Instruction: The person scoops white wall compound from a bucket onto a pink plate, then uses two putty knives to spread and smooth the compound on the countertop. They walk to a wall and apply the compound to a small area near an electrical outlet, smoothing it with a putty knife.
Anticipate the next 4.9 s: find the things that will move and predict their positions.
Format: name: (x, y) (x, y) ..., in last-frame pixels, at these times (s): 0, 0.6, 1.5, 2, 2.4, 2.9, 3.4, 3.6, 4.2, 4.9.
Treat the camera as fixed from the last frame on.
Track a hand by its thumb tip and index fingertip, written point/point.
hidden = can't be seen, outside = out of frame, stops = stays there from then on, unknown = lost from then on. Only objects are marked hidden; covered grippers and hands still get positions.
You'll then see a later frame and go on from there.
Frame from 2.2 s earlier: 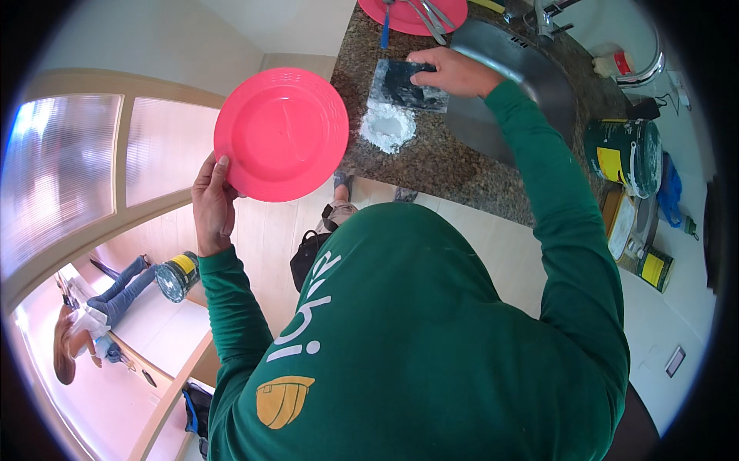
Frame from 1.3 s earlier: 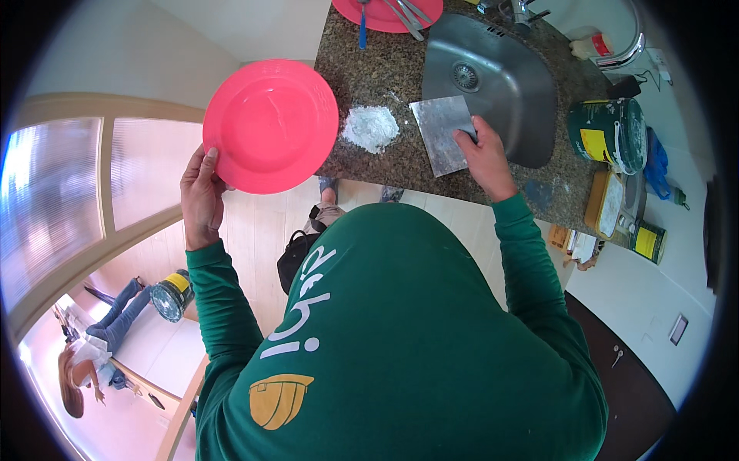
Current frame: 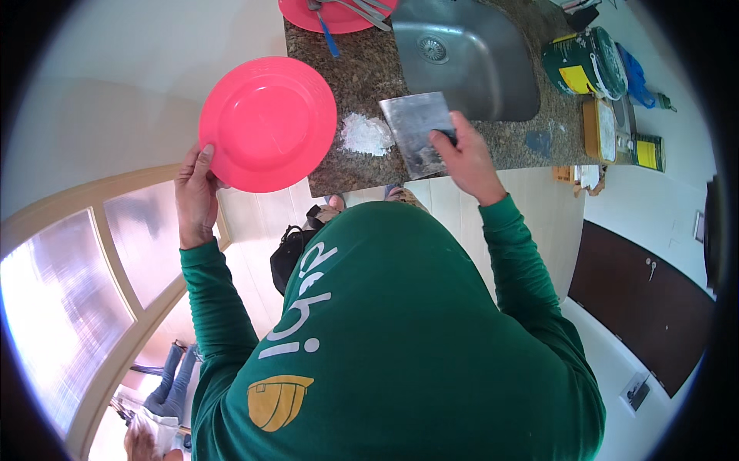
pink plastic plate: (268, 124) (254, 129) (247, 139) (247, 141) (238, 148) (244, 143) (300, 129) (339, 119) (393, 43) outside
wide metal putty knife: (419, 134) (421, 149) (359, 152) (376, 157) (350, 151) (357, 139) (410, 152) (419, 157) (418, 145) (418, 145)
small blue-gray putty knife: (538, 143) (538, 143) (538, 143) (538, 143) (538, 143) (538, 143) (538, 143) (538, 143) (534, 145) (528, 165)
left hand: (207, 149)/(215, 137) (199, 150)/(208, 139) (197, 162)/(206, 150) (196, 161)/(206, 150) (191, 171)/(201, 161) (197, 165)/(207, 153) (230, 142)/(241, 131) (259, 122)/(270, 112) (306, 53)/(311, 49) (280, 13)/(276, 16)
right hand: (436, 135)/(441, 125) (430, 149)/(436, 142) (402, 160)/(388, 143) (401, 159)/(403, 161) (388, 166)/(374, 148) (406, 154)/(392, 137) (418, 152)/(422, 157) (438, 150)/(441, 147) (524, 155)/(535, 142) (523, 184)/(528, 161)

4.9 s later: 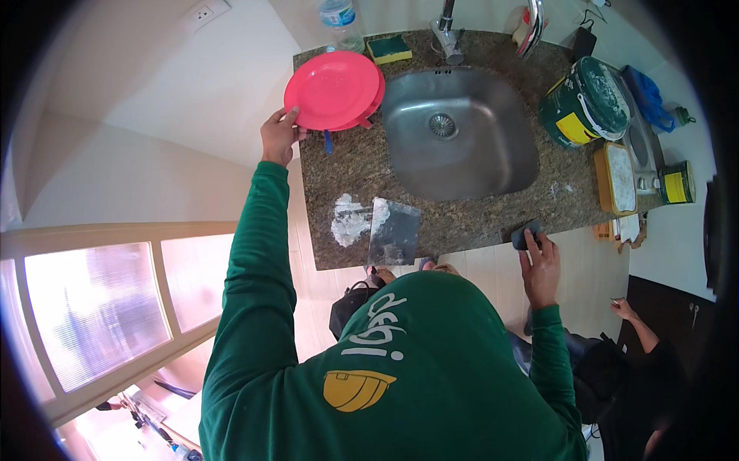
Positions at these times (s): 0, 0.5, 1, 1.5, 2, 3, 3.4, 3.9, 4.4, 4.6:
small blue-gray putty knife: (525, 235) (509, 218) (506, 224) (503, 228) (518, 223) (459, 301) (354, 336) (360, 366) (370, 360) (372, 360)
left hand: (296, 108)/(297, 108) (296, 108)/(299, 107) (289, 117)/(282, 121) (414, 248)/(423, 229) (504, 227)/(500, 205) (424, 275)/(425, 264) (341, 341)/(347, 336) (359, 370)/(359, 364) (370, 363)/(371, 358) (371, 363)/(372, 358)
right hand: (526, 254)/(529, 230) (517, 231)/(517, 212) (511, 239)/(513, 218) (415, 258)/(422, 275) (411, 254)/(404, 267) (389, 269)/(400, 270) (383, 313)/(397, 314) (416, 282)/(411, 287) stops

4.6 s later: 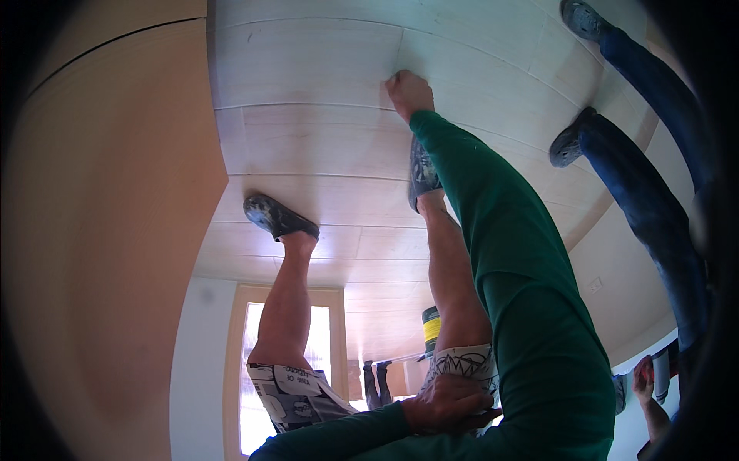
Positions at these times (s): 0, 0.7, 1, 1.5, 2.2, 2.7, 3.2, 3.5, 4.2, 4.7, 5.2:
small blue-gray putty knife: (490, 414) (463, 404) outside hidden hidden outside outside hidden hidden hidden hidden
left hand: (494, 412)/(489, 402) (463, 379)/(453, 369) outside outside outside outside outside unknown
right hand: (387, 77)/(396, 83) (492, 309)/(485, 309) (504, 429)/(509, 396) unknown

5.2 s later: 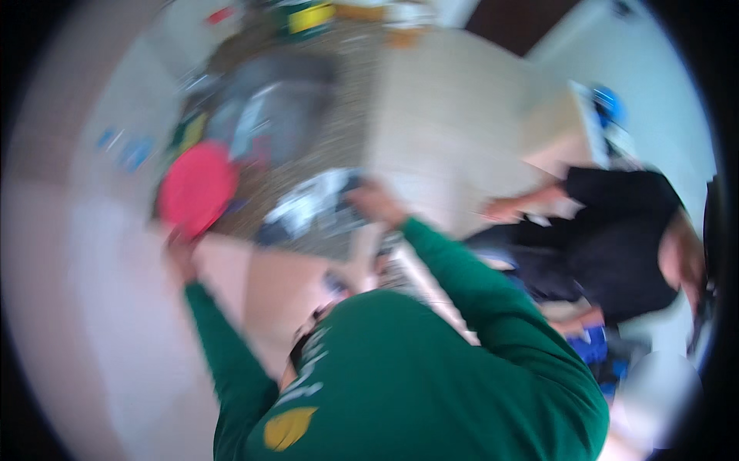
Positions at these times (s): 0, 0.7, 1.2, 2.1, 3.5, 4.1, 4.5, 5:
pink plastic plate: (196, 188) (201, 202) (259, 222) (247, 216) (182, 206) stops
wide metal putty knife: (338, 198) (331, 198) (344, 199) (345, 199) (299, 173) (335, 170) (322, 181) (338, 221)
left hand: (192, 228)/(182, 221) (169, 238)/(180, 225) (211, 244)/(212, 233) (202, 235)/(205, 228) (156, 237)/(159, 233) (191, 245)/(193, 244) (268, 241)/(255, 224) (266, 228)/(258, 223)
right hand: (347, 200)/(344, 196) (339, 193)/(345, 187) (350, 191)/(349, 188) (352, 192)/(348, 187) (312, 179)/(311, 167) (334, 162)/(331, 158) (316, 170)/(314, 157) (343, 212)/(344, 207)

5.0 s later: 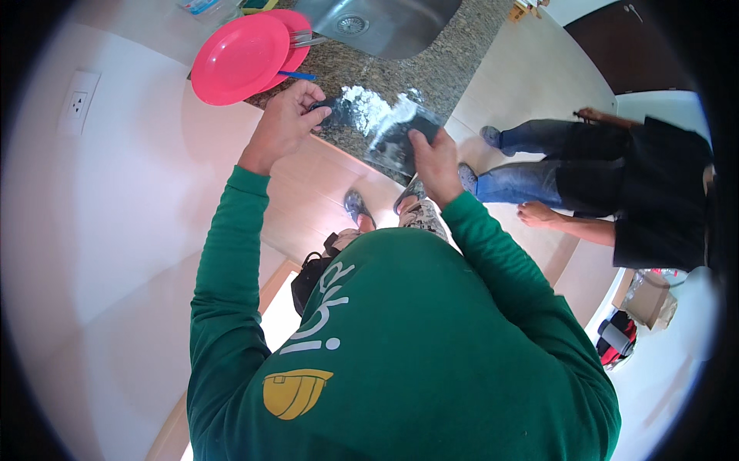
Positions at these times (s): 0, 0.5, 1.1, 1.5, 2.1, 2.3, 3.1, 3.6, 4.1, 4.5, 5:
wide metal putty knife: (403, 136) (411, 102) (407, 103) (415, 98) (375, 113) (379, 112) (393, 108) (395, 112) (424, 97) (416, 117) (428, 121)
small blue-gray putty knife: (335, 113) (345, 111) (361, 137) (314, 135) (331, 141) (335, 142) (341, 104) (338, 140) (385, 117) (386, 117) (389, 124)
left hand: (327, 113)/(320, 104) (336, 104)/(338, 101) (339, 129)/(344, 126) (295, 138)/(301, 135) (313, 149)/(321, 150) (318, 148)/(325, 155) (326, 104)/(331, 111) (312, 142)/(322, 144) (358, 116)/(376, 115) (368, 115)/(383, 109) (365, 126)/(381, 119)
right hand: (413, 130)/(414, 125) (429, 96)/(425, 92) (424, 100)/(421, 98) (421, 87)/(415, 82) (400, 124)/(375, 106) (399, 126)/(378, 113) (407, 98)/(410, 98) (406, 135)/(384, 118) (434, 124)/(425, 92) (440, 141)/(410, 114) (457, 139)/(421, 118)

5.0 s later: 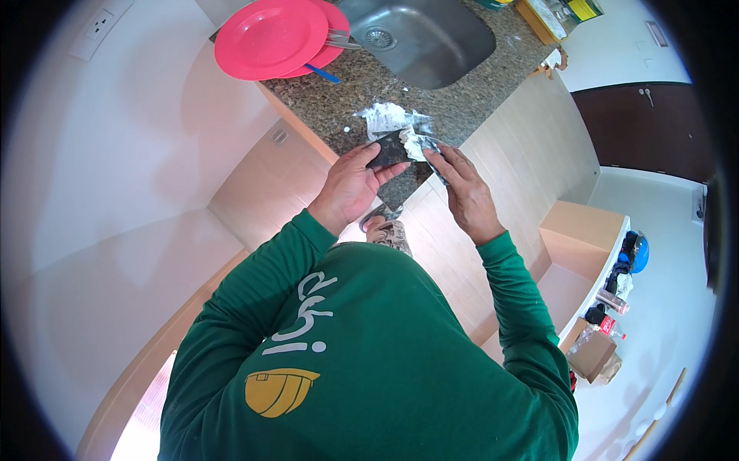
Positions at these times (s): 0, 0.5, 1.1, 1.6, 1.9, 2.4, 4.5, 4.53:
wide metal putty knife: (433, 156) (419, 163) (433, 135) (431, 160) (440, 178) (435, 149) (400, 113) (398, 111)
small blue-gray putty knife: (394, 148) (376, 133) (364, 149) (386, 144) (384, 141) (393, 140) (317, 159) (315, 158)
left hand: (373, 143)/(389, 141) (361, 128)/(376, 131) (345, 143)/(356, 147) (370, 135)/(379, 134) (365, 134)/(372, 133) (377, 134)/(379, 135) (297, 155)/(306, 153) (295, 156)/(305, 154)
right hand: (453, 179)/(429, 151) (445, 190)/(435, 165) (443, 108)/(437, 119) (432, 133)/(419, 148) (444, 149)/(431, 157) (448, 148)/(444, 133) (409, 105)/(415, 100) (402, 101)/(407, 95)

